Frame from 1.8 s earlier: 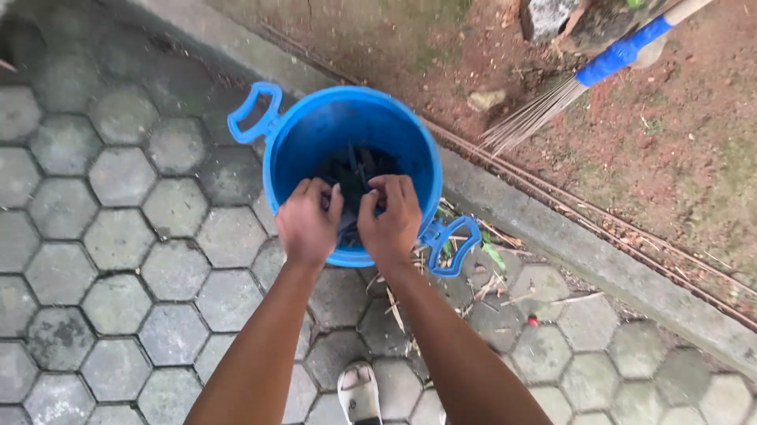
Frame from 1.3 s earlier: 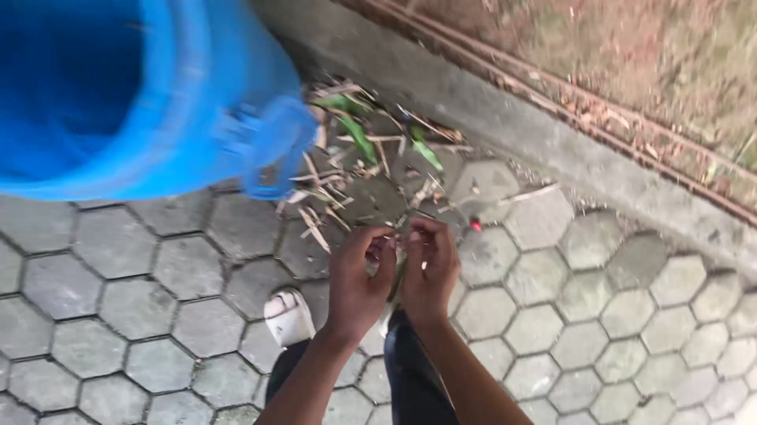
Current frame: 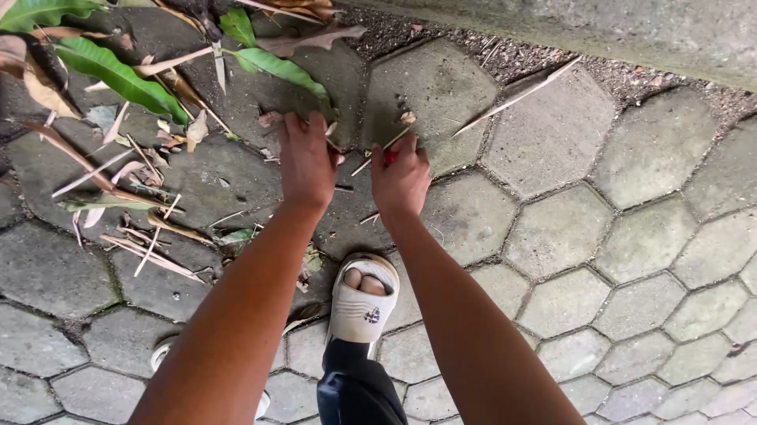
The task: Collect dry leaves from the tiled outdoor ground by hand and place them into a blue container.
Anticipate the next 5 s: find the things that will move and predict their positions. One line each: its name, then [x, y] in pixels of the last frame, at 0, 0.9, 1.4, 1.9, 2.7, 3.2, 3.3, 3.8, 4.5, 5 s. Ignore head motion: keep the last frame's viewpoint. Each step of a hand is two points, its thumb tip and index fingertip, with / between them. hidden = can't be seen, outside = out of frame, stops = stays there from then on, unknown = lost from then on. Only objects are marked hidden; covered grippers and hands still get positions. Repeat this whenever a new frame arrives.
green leaf with twigs: [282, 68] [282, 68] [259, 76] hidden hidden hidden hidden hidden hidden hidden
bunch of green and brown leaves: [242, 238] [242, 238] [242, 238] [242, 238] [242, 238] [242, 238] [242, 238] [242, 238] [242, 238] [273, 203]
left hand: [334, 153]/[318, 119] [298, 103]/[283, 104] [294, 108]/[280, 110] [260, 219]/[260, 198] unknown
right hand: [377, 147]/[397, 146] [348, 108]/[364, 86] [317, 119]/[327, 107] [298, 246]/[276, 241] unknown

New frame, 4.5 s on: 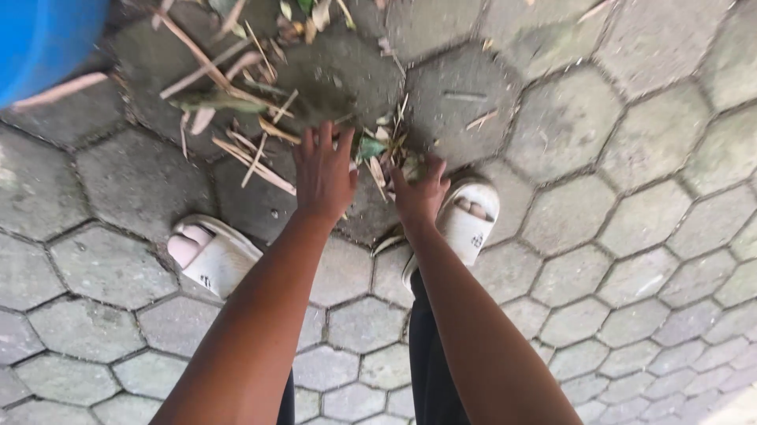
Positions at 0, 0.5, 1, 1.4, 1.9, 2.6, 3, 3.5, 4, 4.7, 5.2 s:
bunch of green and brown leaves: [376, 149] [383, 139] [379, 139] [423, 154] hidden hidden hidden hidden hidden hidden hidden
left hand: [354, 172]/[349, 128] [366, 156]/[361, 146] [367, 156]/[359, 148] [407, 191]/[391, 183] unknown
right hand: [392, 167]/[430, 156] [378, 149]/[390, 138] [383, 149]/[391, 129] [428, 181]/[443, 126] unknown

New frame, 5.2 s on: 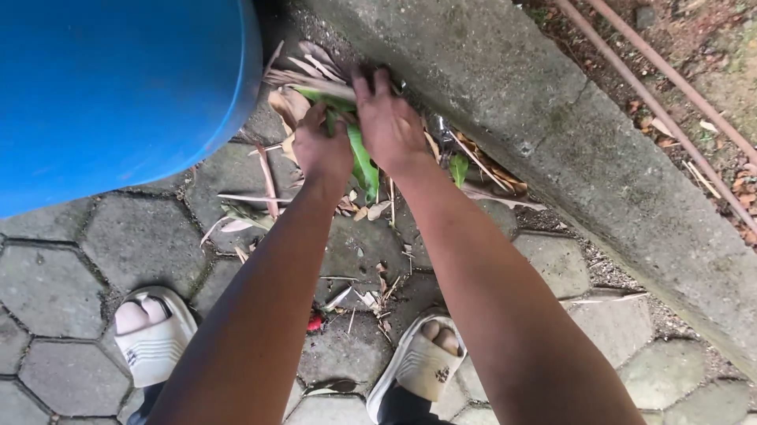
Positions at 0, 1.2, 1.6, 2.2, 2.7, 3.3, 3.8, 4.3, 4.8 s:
long tan dry leaf bunch: [322, 86] [370, 149] [395, 159] hidden hidden hidden hidden hidden hidden
left hand: [335, 121]/[319, 103] [356, 150]/[356, 147] [383, 169]/[387, 164] unknown
right hand: [381, 120]/[362, 67] [410, 192]/[404, 193] [424, 226]/[414, 225] unknown

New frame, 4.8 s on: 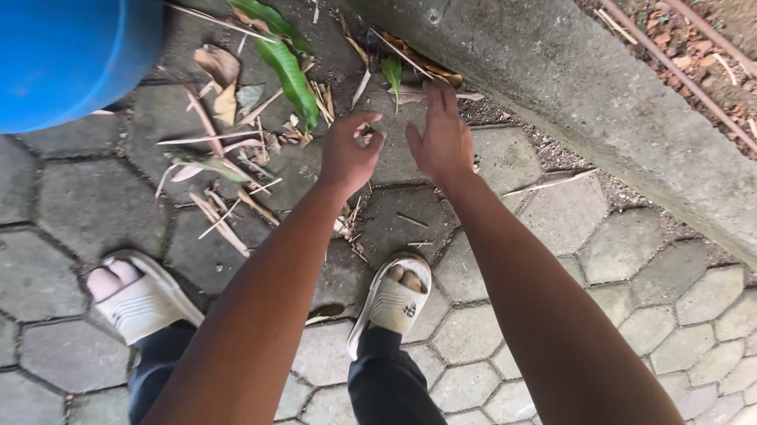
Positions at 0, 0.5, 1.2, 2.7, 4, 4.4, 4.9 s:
brown leaves with thin stick: [421, 64] [392, 90] [522, 197] hidden hidden hidden hidden
left hand: [385, 132]/[381, 115] [388, 121]/[383, 113] [469, 211]/[476, 225] unknown
right hand: [409, 124]/[430, 81] [412, 107]/[421, 99] [457, 215]/[431, 224] unknown

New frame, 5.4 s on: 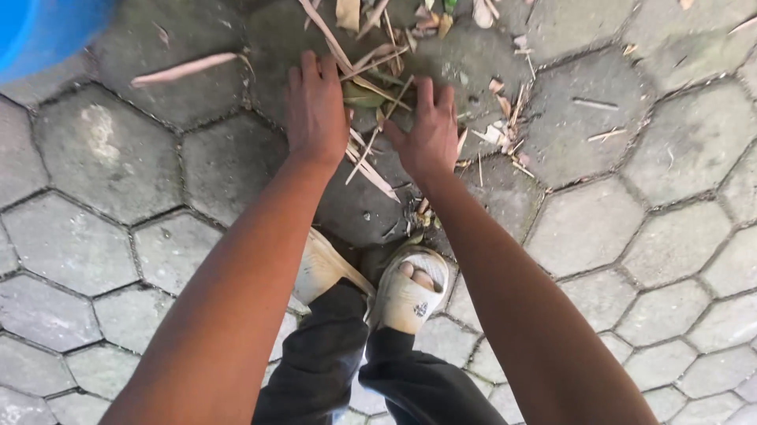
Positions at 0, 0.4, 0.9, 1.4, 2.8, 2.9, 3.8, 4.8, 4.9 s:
olive green withered leaf: [364, 94] [364, 104] [404, 115] hidden hidden hidden hidden hidden hidden
narrow pinkish dry leaf: [187, 68] [187, 68] [187, 68] [187, 68] hidden hidden hidden [242, 75] [249, 82]
long pale dry leaf: hidden hidden [319, 56] [319, 56] [319, 56] [319, 56] [319, 56] [319, 56] [401, 106]
left hand: [347, 112]/[330, 56] [345, 111]/[340, 105] [392, 140]/[396, 142] unknown
right hand: [385, 124]/[416, 80] [389, 122]/[401, 113] [449, 145]/[454, 157] unknown

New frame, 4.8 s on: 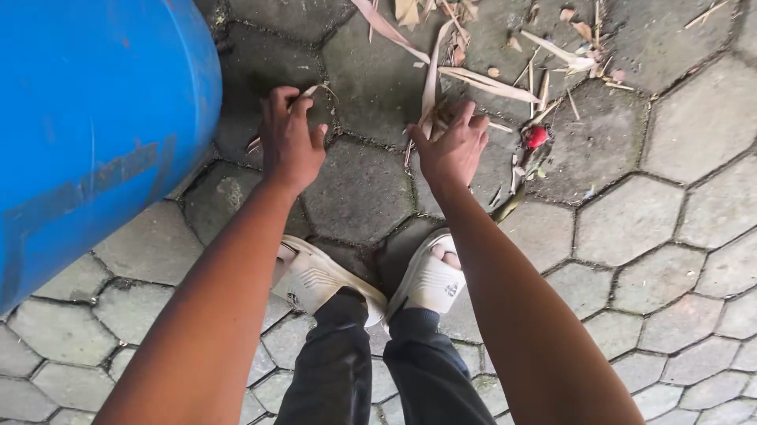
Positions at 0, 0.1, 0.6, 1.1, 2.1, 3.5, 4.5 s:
narrow pinkish dry leaf: [282, 118] [290, 122] [380, 145] [409, 191] hidden hidden hidden
long pale dry leaf: [431, 83] [431, 81] [416, 76] [466, 129] hidden hidden hidden
left hand: [323, 131]/[312, 103] [327, 125]/[317, 99] [382, 128]/[376, 112] [416, 173]/[422, 149] unknown
right hand: [408, 130]/[460, 107] [415, 131]/[453, 114] [425, 126]/[434, 132] [425, 194]/[422, 198] unknown

